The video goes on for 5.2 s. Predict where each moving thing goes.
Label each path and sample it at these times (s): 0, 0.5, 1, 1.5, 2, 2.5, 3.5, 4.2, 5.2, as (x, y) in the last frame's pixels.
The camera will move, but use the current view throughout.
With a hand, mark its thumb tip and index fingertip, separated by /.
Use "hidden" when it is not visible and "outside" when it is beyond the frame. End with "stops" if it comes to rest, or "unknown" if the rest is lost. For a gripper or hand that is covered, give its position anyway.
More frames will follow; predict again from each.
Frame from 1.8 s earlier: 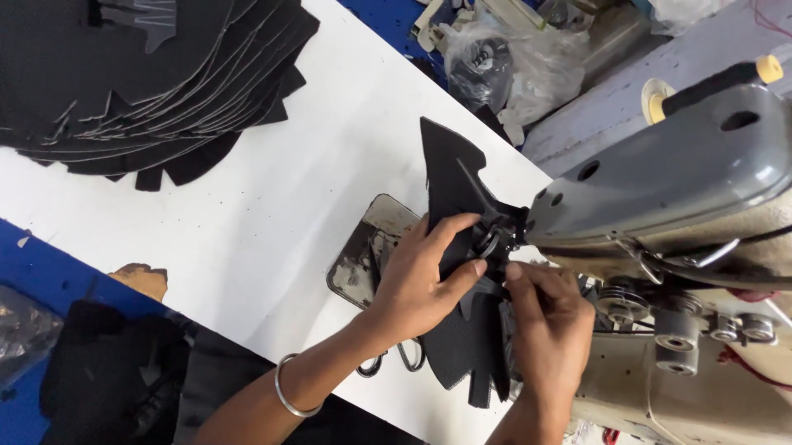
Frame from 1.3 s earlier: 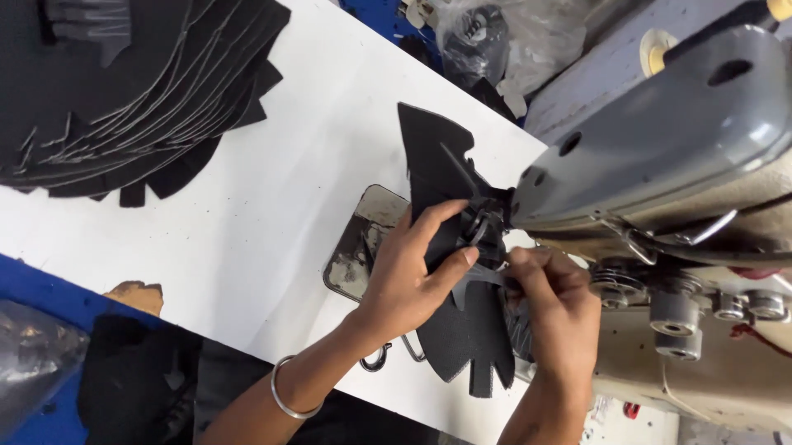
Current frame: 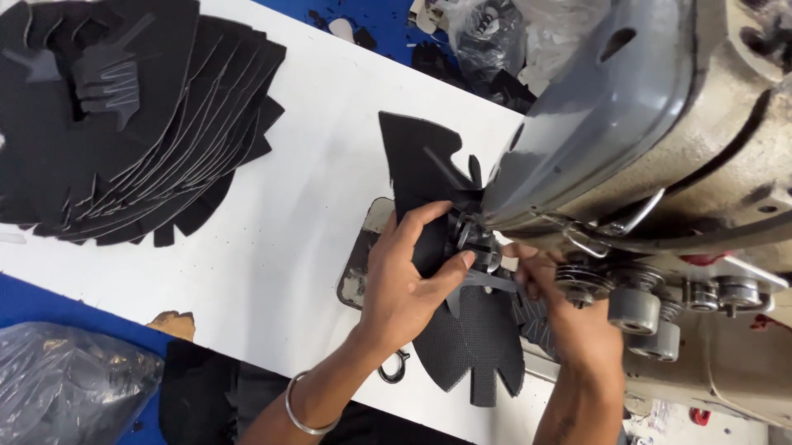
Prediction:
black fabric shoe upper with grey trim: (443, 250) (443, 248) (444, 249) (448, 250) (445, 253) (445, 245) (427, 233) (463, 261) (452, 257)
left hand: (469, 255)/(444, 205) (466, 255)/(443, 204) (467, 255)/(443, 201) (474, 260)/(446, 206) (465, 268)/(443, 215) (449, 252)/(459, 202) (475, 221)/(499, 219) (451, 257)/(450, 202) (449, 264)/(455, 250)
right hand: (523, 251)/(512, 256) (497, 252)/(505, 249) (495, 254)/(498, 254) (545, 291)/(537, 264) (493, 262)/(500, 233) (481, 271)/(484, 238) (468, 252)/(507, 236) (534, 336)/(577, 293) (723, 431)/(735, 386)

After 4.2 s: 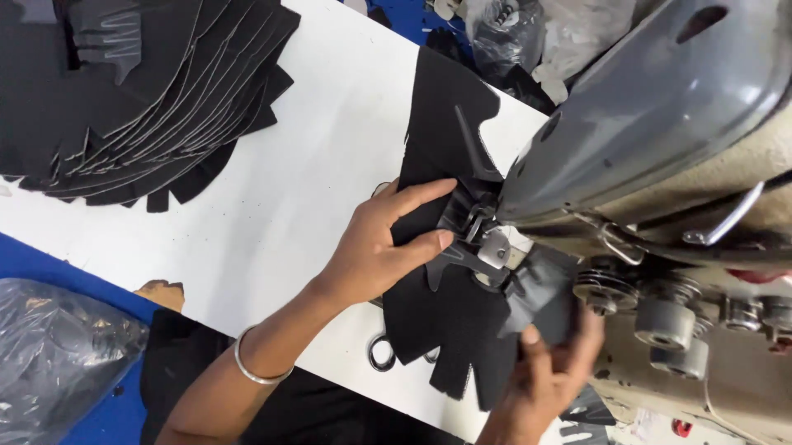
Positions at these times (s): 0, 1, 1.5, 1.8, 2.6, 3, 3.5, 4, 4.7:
black fabric shoe upper with grey trim: (460, 247) (450, 241) (408, 251) (421, 230) (444, 234) (437, 230) (437, 233) (438, 235) (445, 239)
left hand: (449, 241)/(454, 185) (446, 248)/(454, 234) (467, 282)/(458, 265) (450, 270)/(434, 254) (441, 250)/(440, 206) (433, 251)/(435, 203) (435, 250)/(437, 205) (453, 252)/(443, 205) (463, 251)/(449, 203)
right hand: (523, 330)/(570, 291) (701, 438)/(719, 395) (491, 270)/(486, 240) (475, 278)/(482, 249) (493, 273)/(510, 260) (490, 253)/(491, 250) (512, 262)/(501, 270) (485, 257)/(492, 284) (493, 256)/(485, 265)

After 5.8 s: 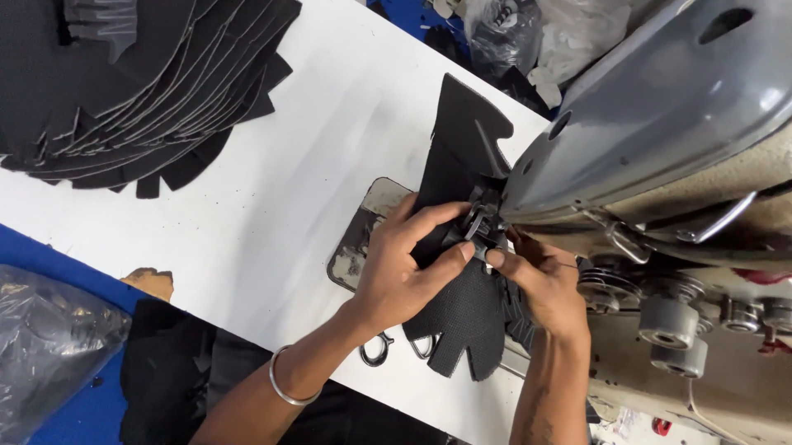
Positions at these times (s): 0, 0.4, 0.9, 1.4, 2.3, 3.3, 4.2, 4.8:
black fabric shoe upper with grey trim: (458, 231) (458, 232) (460, 235) (460, 236) (457, 235) (424, 236) (447, 254) (468, 255)
left hand: (469, 250)/(464, 206) (471, 250)/(465, 205) (471, 253)/(467, 208) (479, 255)/(465, 209) (463, 255)/(463, 206) (462, 226)/(501, 222) (466, 234)/(492, 198) (452, 239)/(453, 187)
right hand: (494, 258)/(493, 231) (511, 264)/(509, 266) (506, 260)/(504, 261) (503, 259)/(496, 264) (491, 258)/(493, 230) (467, 252)/(511, 237) (479, 330)/(528, 315) (627, 379)/(652, 361)

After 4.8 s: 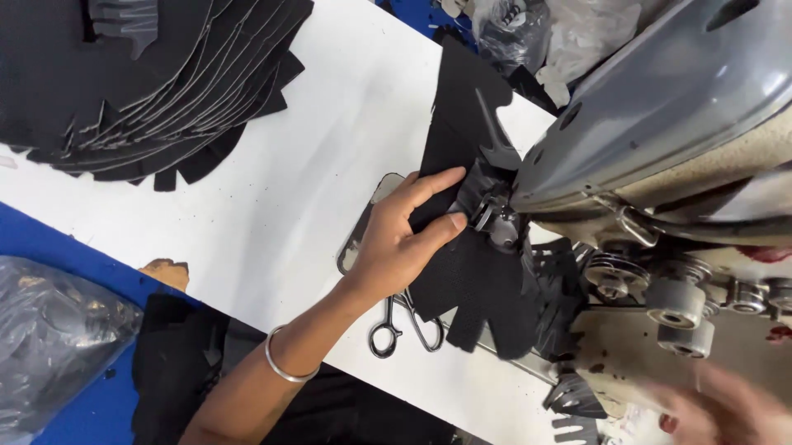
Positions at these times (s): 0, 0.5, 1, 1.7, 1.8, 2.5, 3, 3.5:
black fabric shoe upper with grey trim: (476, 235) (484, 224) (492, 233) (448, 193) (453, 187) (494, 222) (490, 198) (483, 160)
left hand: (462, 219)/(462, 170) (468, 203)/(471, 169) (482, 221)/(497, 198) (468, 241)/(456, 204) (470, 236)/(465, 195) (475, 230)/(485, 182) (468, 219)/(462, 145) (327, 234)/(321, 205)

